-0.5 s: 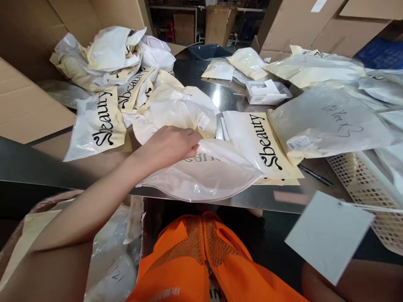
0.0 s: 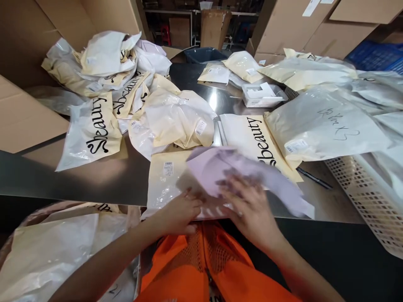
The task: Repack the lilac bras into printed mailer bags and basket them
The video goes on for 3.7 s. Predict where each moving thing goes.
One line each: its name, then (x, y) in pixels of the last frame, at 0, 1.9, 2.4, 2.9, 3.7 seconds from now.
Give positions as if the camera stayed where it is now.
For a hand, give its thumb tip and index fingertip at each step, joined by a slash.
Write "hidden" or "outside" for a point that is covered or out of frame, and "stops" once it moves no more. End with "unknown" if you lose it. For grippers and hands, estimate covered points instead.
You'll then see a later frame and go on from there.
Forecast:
lilac bra: (236, 172) (210, 173) (210, 142) (200, 146) (192, 149)
cream and clear printed mailer bag: (176, 183) (195, 193) stops
left hand: (194, 228)/(199, 217) (145, 144)/(144, 144) (125, 134)/(126, 137) (150, 151)/(144, 144) (197, 161)/(196, 167)
right hand: (224, 207)/(221, 193) (280, 174)/(284, 172) (294, 130)/(308, 133) (272, 136)/(269, 140) (204, 179)/(206, 183)

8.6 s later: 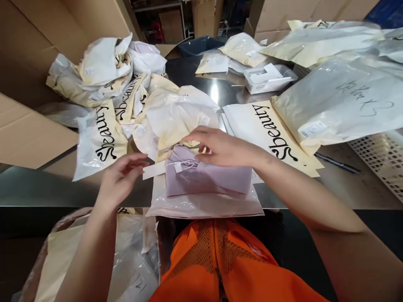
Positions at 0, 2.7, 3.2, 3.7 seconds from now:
lilac bra: (208, 174) (246, 227) hidden hidden
cream and clear printed mailer bag: (205, 201) (232, 165) (249, 174) (240, 178)
left hand: (143, 166)/(145, 157) (209, 199)/(209, 201) (222, 209)/(224, 211) (185, 206)/(178, 215)
right hand: (200, 153)/(185, 143) (248, 181)/(243, 179) unknown

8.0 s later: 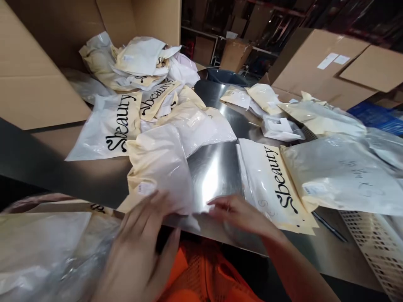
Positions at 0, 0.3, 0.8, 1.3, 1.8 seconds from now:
cream and clear printed mailer bag: (178, 158) (155, 177) (185, 192) (193, 200) (216, 203)
right hand: (211, 212)/(209, 208) (205, 164)/(207, 157) (217, 202)/(223, 217) (241, 218)/(245, 234) (268, 204)/(273, 224)

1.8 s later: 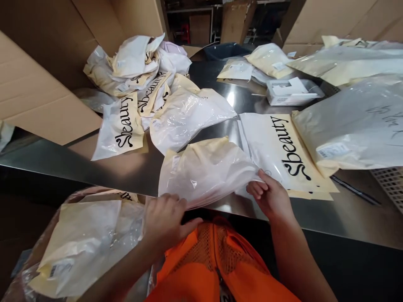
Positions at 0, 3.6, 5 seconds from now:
cream and clear printed mailer bag: (205, 174) (116, 209) (116, 209)
lilac bra: hidden (237, 191) (211, 179)
left hand: (182, 208)/(176, 206) (238, 252)/(235, 263) (130, 174)/(134, 171)
right hand: (257, 168)/(268, 188) (269, 198)/(263, 196) (351, 179)/(336, 186)

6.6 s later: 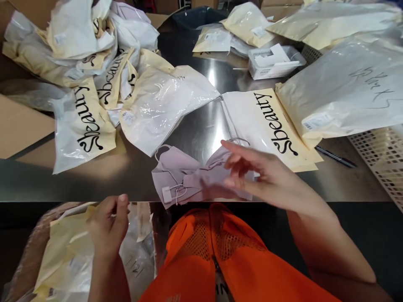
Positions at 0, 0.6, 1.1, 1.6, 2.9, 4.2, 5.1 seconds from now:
lilac bra: (200, 178) (195, 170) (321, 148) (334, 161) outside (308, 182) (350, 183)
left hand: (125, 197)/(126, 207) (135, 208)/(137, 219) unknown
right hand: (227, 181)/(219, 143) (202, 159)/(206, 163) (335, 119)/(275, 124) (386, 126)/(341, 112) unknown

